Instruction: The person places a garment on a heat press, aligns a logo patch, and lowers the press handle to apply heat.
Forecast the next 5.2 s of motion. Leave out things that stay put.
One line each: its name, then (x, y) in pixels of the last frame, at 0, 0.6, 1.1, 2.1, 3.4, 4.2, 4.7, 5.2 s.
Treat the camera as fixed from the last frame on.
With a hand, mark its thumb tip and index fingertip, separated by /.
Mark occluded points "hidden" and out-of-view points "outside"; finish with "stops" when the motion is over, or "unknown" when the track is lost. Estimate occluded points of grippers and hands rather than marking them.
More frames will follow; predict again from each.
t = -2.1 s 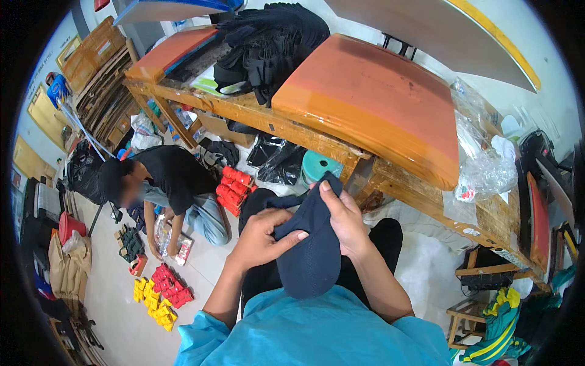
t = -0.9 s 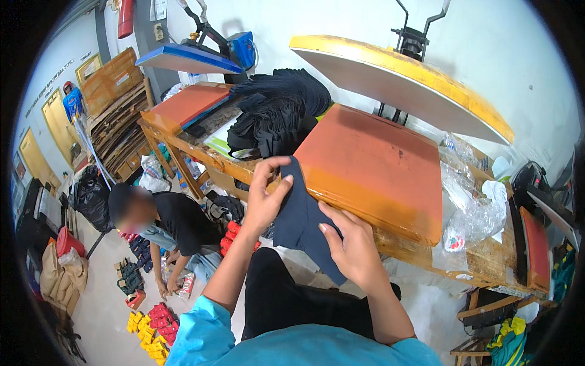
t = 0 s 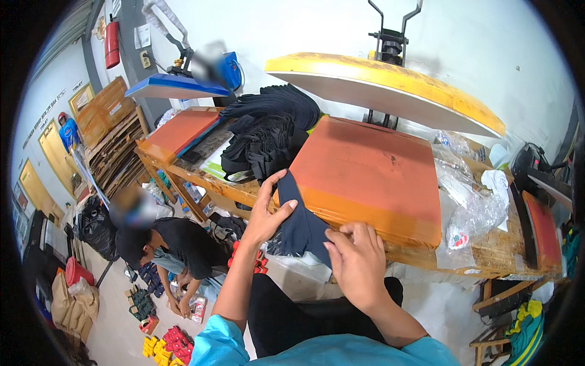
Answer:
navy blue cap: (301, 225) (277, 190) (276, 207) (293, 229) (295, 230) (294, 231) (291, 230) (311, 230)
crumpled clear plastic bag: (475, 216) (475, 216) (475, 216) (465, 218) (499, 197) (504, 215) (497, 214) (451, 236)
right hand: (330, 249)/(332, 232) (270, 228)/(284, 208) (308, 260)/(323, 219) (470, 218)/(472, 222) (516, 173)/(518, 179) (501, 244)/(509, 249) (479, 209)/(480, 208) (483, 224)/(482, 221)

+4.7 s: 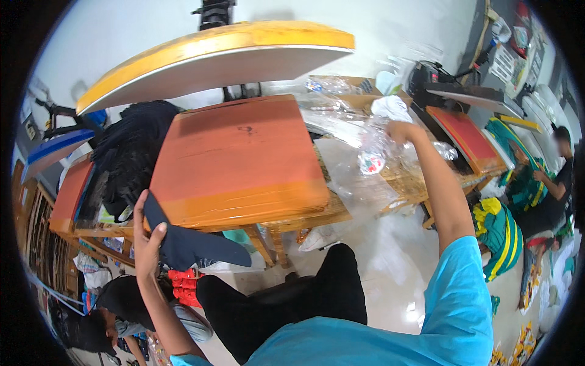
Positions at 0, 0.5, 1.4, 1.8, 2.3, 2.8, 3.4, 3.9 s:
navy blue cap: (185, 244) (201, 236) stops
crumpled clear plastic bag: (388, 149) (251, 244) stops
red and green logo patch: hidden hidden hidden (219, 180) (175, 197) (169, 200) stops
left hand: (166, 224)/(149, 192) (179, 218)/(160, 186) (185, 216)/(160, 182) stops
right hand: (389, 141)/(390, 138) (399, 153)/(397, 150) (428, 112)/(427, 111) (216, 172)/(214, 157) (161, 194)/(154, 193) (175, 210)/(153, 193) (174, 208)/(155, 191) (172, 211)/(149, 197)

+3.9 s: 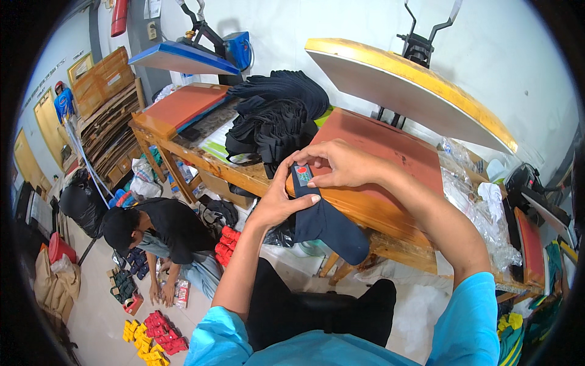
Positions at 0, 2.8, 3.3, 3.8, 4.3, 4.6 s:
navy blue cap: (323, 220) (329, 219) (325, 221) (325, 223) (323, 223) (339, 226)
yellow heat press lid with handle: (409, 88) (404, 130) (381, 161) (374, 164) stops
left hand: (317, 197)/(302, 156) (320, 201)/(300, 155) (316, 201)/(297, 155) (318, 199)/(298, 152) (316, 194)/(291, 151) (300, 141)/(299, 104)
right hand: (312, 186)/(294, 161) outside (423, 57)/(452, 52) (416, 118)/(441, 126) (419, 138)/(436, 136) (425, 150)/(439, 144)

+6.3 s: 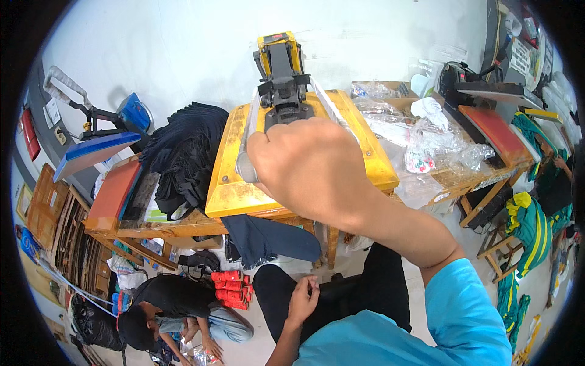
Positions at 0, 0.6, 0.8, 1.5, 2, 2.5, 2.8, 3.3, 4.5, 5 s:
navy blue cap: (265, 238) (265, 238) (265, 238) (244, 238) (239, 249) (280, 301) (308, 300) (306, 285) (307, 294) (304, 293)
red and green logo patch: hidden hidden hidden (236, 217) (231, 231) (271, 280) (307, 289) (312, 279) (314, 288) (305, 286)
small translucent backing film: hidden hidden hidden hidden hidden hidden hidden hidden (313, 287) (336, 292)
yellow heat press lid with handle: (294, 146) (295, 147) (290, 150) (293, 147) (291, 119) (290, 88) (311, 84) (370, 73) stops
left hand: (319, 288)/(315, 282) (310, 280)/(307, 277) (245, 284)/(230, 276) (242, 218)/(208, 208) (233, 240)/(231, 232) (258, 280)/(272, 272) (291, 277)/(302, 266) (295, 268)/(308, 259) (297, 277)/(310, 275) (291, 275)/(302, 267)
right hand: (275, 166)/(279, 160) (276, 164)/(278, 159) (280, 155)/(283, 153) (243, 109)/(271, 82) unknown

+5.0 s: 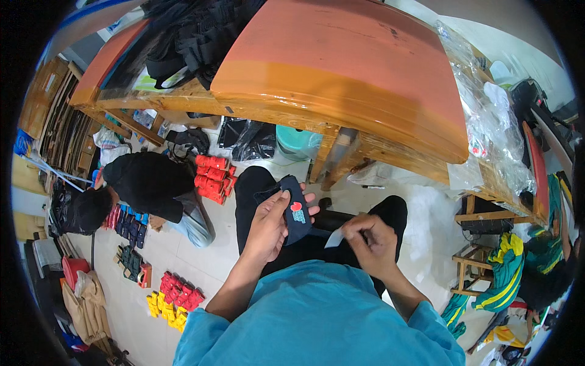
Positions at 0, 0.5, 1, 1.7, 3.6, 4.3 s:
navy blue cap: (298, 227) (294, 229) (293, 231) (281, 223) (261, 140) (269, 139)
red and green logo patch: (298, 212) (296, 221) (293, 221) (279, 217) (228, 85) (238, 83)
small translucent backing film: (335, 238) (340, 212) (340, 214) (467, 161) hidden hidden
left hand: (288, 194)/(303, 187) (296, 206)/(300, 188) (290, 202)/(295, 184) (274, 198)/(271, 173) (241, 98)/(225, 66) (246, 93)/(231, 62)
right hand: (342, 237)/(345, 233) (353, 207)/(350, 201) (355, 209)/(353, 204) (478, 162)/(478, 159) (290, 155)/(295, 138) (299, 158)/(305, 144)

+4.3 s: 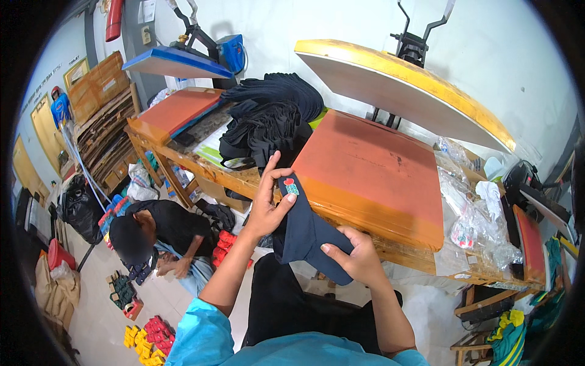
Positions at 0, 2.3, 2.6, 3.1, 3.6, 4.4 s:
navy blue cap: (305, 231) (313, 224) (316, 224) (316, 228) (315, 228) (314, 234)
yellow heat press lid with handle: (404, 87) hidden (380, 160) (367, 167) (362, 167) (371, 164)
left hand: (295, 195)/(289, 170) (301, 202)/(286, 169) (304, 200)/(289, 168) (306, 200)/(290, 165) (307, 206)/(289, 165) (304, 208)/(288, 168)

